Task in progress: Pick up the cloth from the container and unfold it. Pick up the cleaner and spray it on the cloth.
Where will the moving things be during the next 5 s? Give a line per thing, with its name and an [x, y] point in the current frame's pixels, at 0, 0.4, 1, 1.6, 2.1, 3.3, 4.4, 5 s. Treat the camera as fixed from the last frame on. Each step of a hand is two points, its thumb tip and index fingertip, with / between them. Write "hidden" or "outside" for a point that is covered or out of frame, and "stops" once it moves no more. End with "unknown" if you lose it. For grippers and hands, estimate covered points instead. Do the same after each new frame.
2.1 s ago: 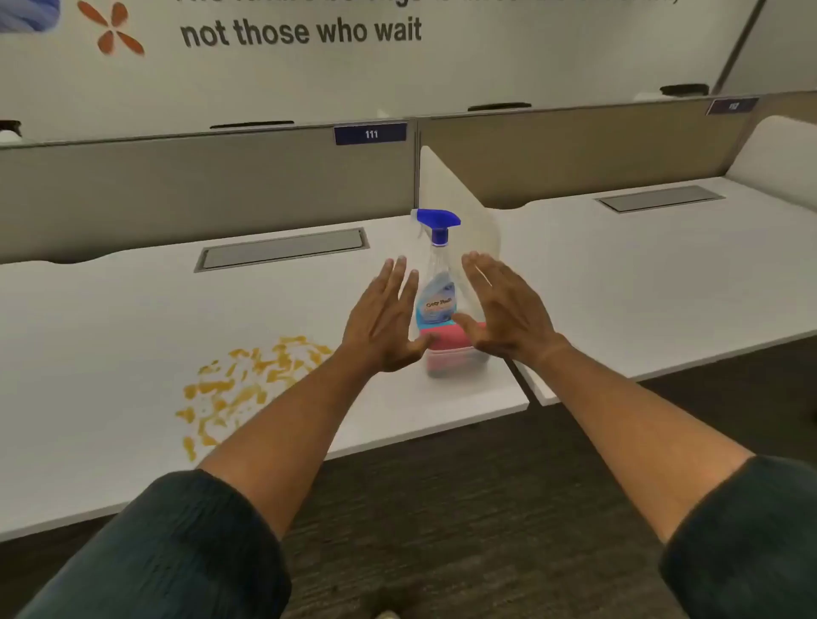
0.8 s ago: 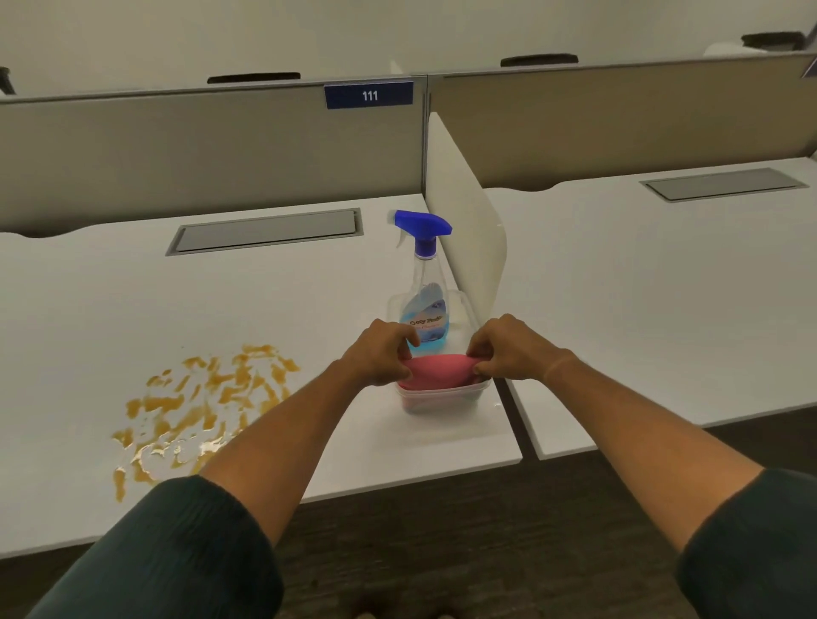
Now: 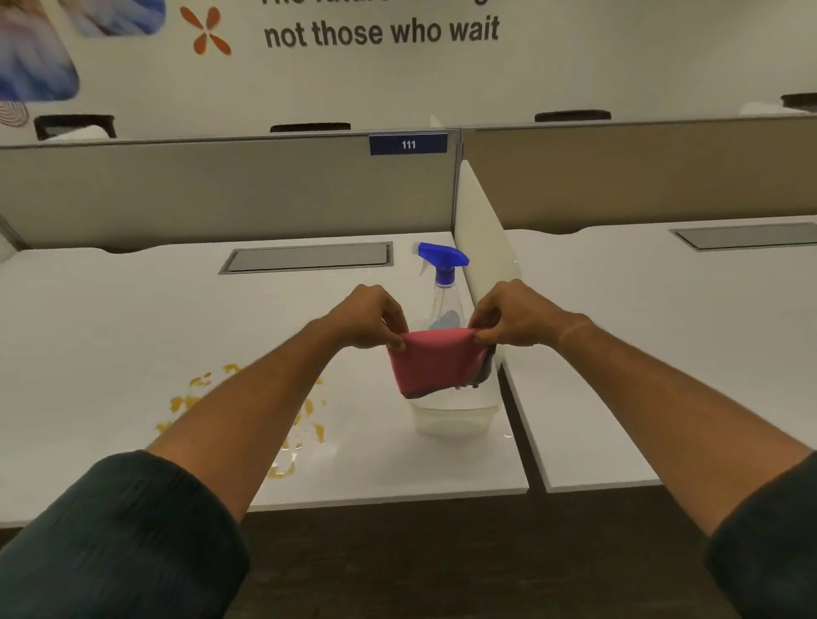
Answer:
pink cloth with grey trim: [439, 360] [386, 357] [231, 381] [111, 391] [127, 346] [136, 299] [167, 328] [243, 319]
left hand: [399, 347]/[402, 333] [338, 343]/[342, 327] [180, 360]/[185, 347] [86, 354]/[92, 345] [135, 309]/[136, 303] [148, 282]/[148, 272] [179, 303]/[182, 297] [260, 299]/[258, 292]
right hand: [473, 338]/[468, 328] [421, 334]/[419, 323] [277, 347]/[275, 336] [196, 366]/[193, 358] [141, 325]/[167, 328] [170, 267]/[175, 265] [217, 290]/[241, 280] [303, 303]/[367, 260]

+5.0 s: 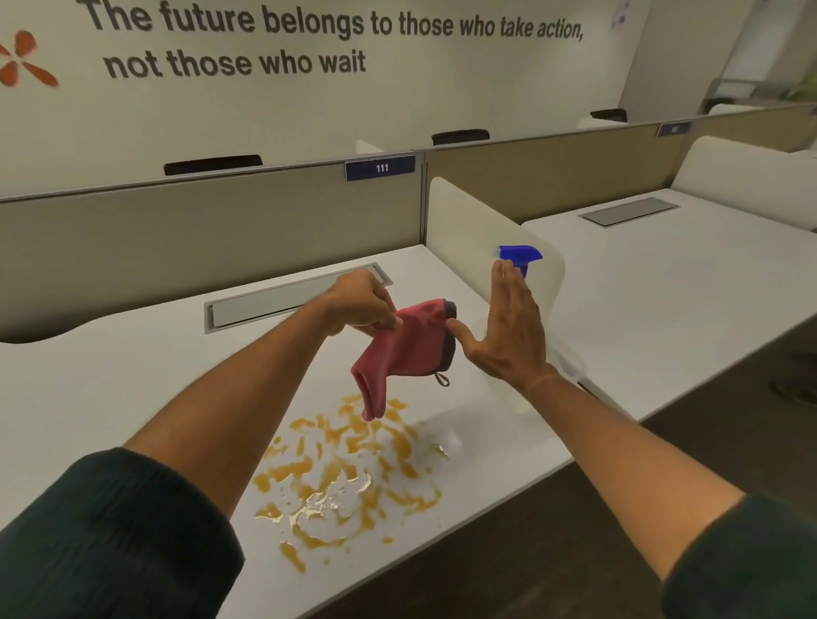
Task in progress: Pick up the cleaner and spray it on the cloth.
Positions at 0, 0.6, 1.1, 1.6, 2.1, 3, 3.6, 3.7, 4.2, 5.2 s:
pink cloth with grey trim: [406, 347] [442, 321] [428, 318] [419, 317] [411, 307] [287, 336] [244, 334] [249, 331] [268, 315] [311, 316]
spray bottle of blue cleaner: [517, 265] [517, 265] [516, 307] [510, 304] [516, 269] [394, 379] [348, 398] [360, 390] [371, 398] [454, 342]
left hand: [395, 327]/[394, 320] [427, 306]/[423, 302] [414, 306]/[411, 302] [405, 304]/[402, 300] [396, 292]/[393, 289] [269, 310]/[264, 305] [228, 304]/[222, 299] [230, 302]/[224, 297] [255, 290]/[247, 286] [296, 296]/[291, 291]
right hand: [453, 317]/[503, 265] [511, 279]/[555, 251] [493, 269]/[508, 262] [491, 256]/[506, 248] [499, 210]/[499, 197] [338, 330]/[331, 318] [301, 336]/[306, 310] [315, 325]/[326, 296] [320, 355]/[313, 334] [436, 278]/[458, 272]

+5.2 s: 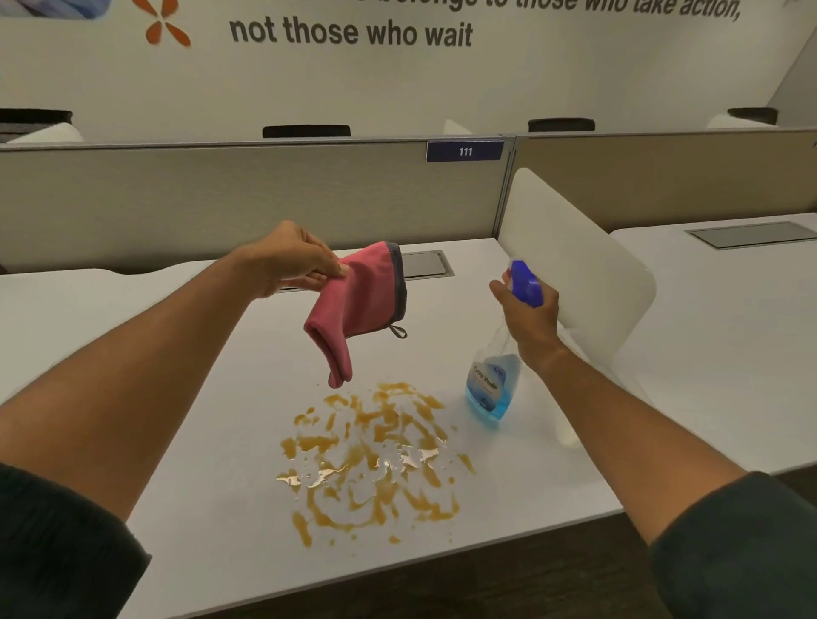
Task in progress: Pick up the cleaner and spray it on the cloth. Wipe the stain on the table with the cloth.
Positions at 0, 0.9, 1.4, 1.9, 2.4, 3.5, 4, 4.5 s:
pink cloth with grey trim: [356, 300] [360, 304] [360, 309] [343, 323] [303, 352] [279, 387] [306, 417] [302, 459]
spray bottle of blue cleaner: [502, 356] [508, 339] stops
left hand: [344, 277]/[340, 271] [348, 282]/[344, 278] [348, 290]/[343, 284] [331, 302]/[329, 298] [287, 326]/[283, 321] [237, 375]/[240, 366] [257, 433]/[270, 430] [266, 513]/[277, 510]
right hand: [497, 282]/[523, 279] [497, 273]/[521, 271] [502, 265]/[551, 250] [428, 280]/[480, 228] [330, 327]/[335, 293] [315, 350]/[307, 349] [347, 412]/[335, 410] [349, 488]/[351, 490]

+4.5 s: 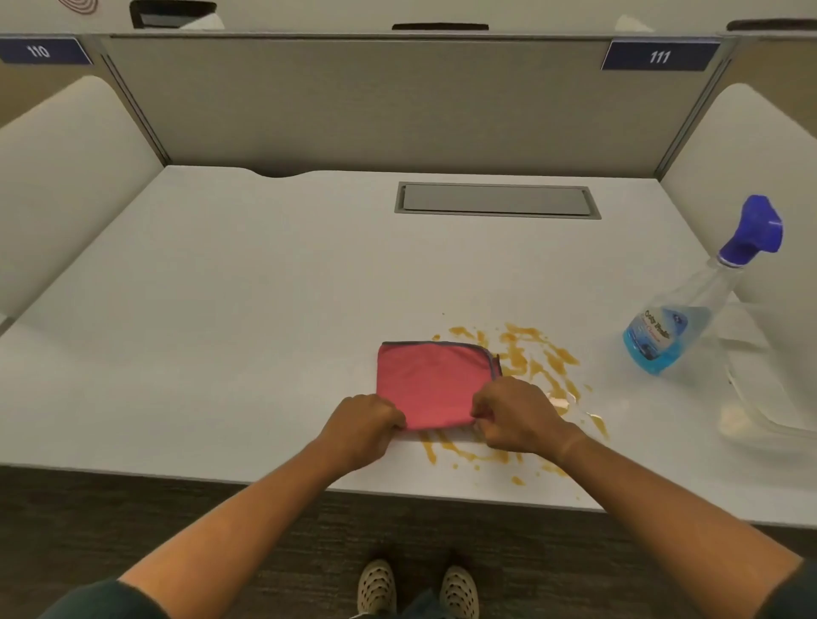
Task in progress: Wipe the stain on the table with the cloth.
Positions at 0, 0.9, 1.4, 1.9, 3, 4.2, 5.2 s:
pink cloth with grey trim: [435, 384] [434, 386] [439, 368] [443, 407] [461, 340] [503, 367] [572, 404]
left hand: [400, 425]/[407, 424] [372, 360]/[365, 326] [372, 362]/[366, 328] [371, 362]/[366, 328] [371, 362]/[366, 329] [390, 359]/[377, 324] [391, 358]/[376, 324]
right hand: [481, 422]/[479, 424] [400, 390]/[403, 346] [404, 368]/[417, 328] [405, 398]/[427, 356] [433, 321]/[468, 303] [479, 345]/[517, 329] [544, 371]/[596, 364]

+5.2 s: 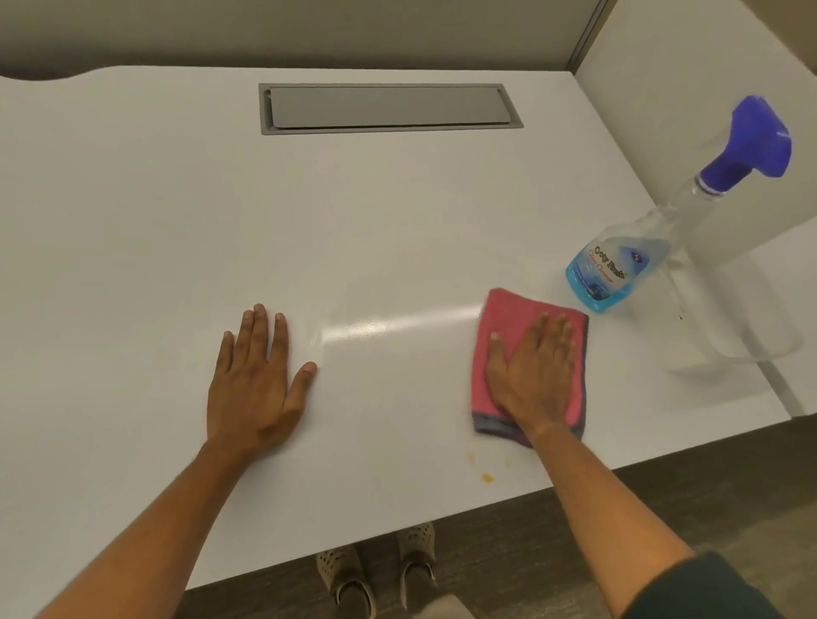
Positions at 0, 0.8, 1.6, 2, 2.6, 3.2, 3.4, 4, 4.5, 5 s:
pink cloth with grey trim: [530, 368] [477, 401] [527, 365] [548, 376] [532, 387] [496, 369] [451, 366] [437, 381] [452, 378] [425, 316]
right hand: [496, 336]/[548, 316] [437, 387]/[469, 336] [508, 360]/[550, 326] [525, 366]/[575, 338] [508, 377]/[559, 344] [471, 360]/[519, 325] [429, 370]/[464, 323] [413, 380]/[453, 332] [402, 349]/[423, 301] [376, 289]/[389, 250]

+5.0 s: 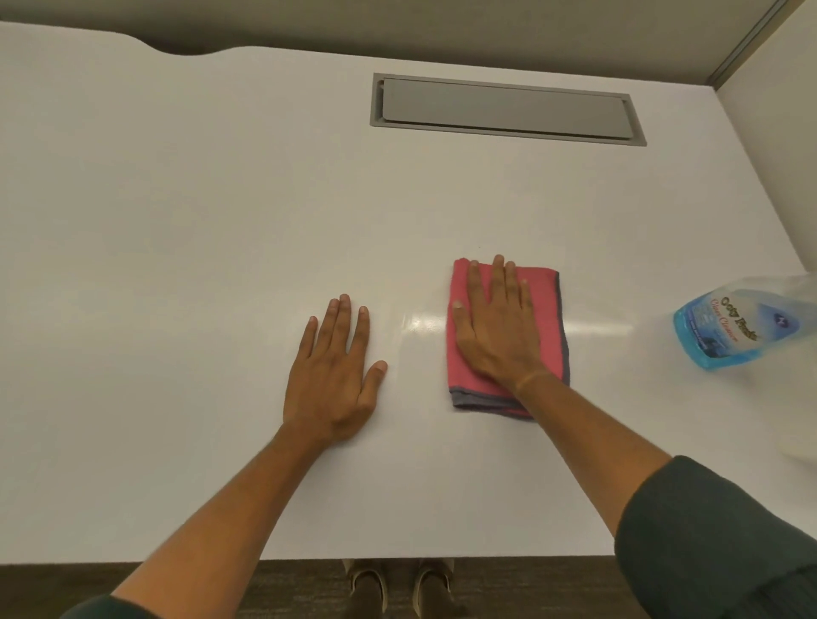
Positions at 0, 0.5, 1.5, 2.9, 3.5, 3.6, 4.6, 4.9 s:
pink cloth with grey trim: [508, 338] [501, 420] [476, 389] [608, 489] [666, 468] [644, 431] [478, 376] [573, 453]
right hand: [462, 301]/[481, 262] [451, 382]/[462, 331] [420, 369]/[443, 320] [559, 425]/[604, 387] [631, 434]/[692, 415] [611, 406]/[669, 382] [453, 380]/[482, 324] [541, 430]/[589, 383]

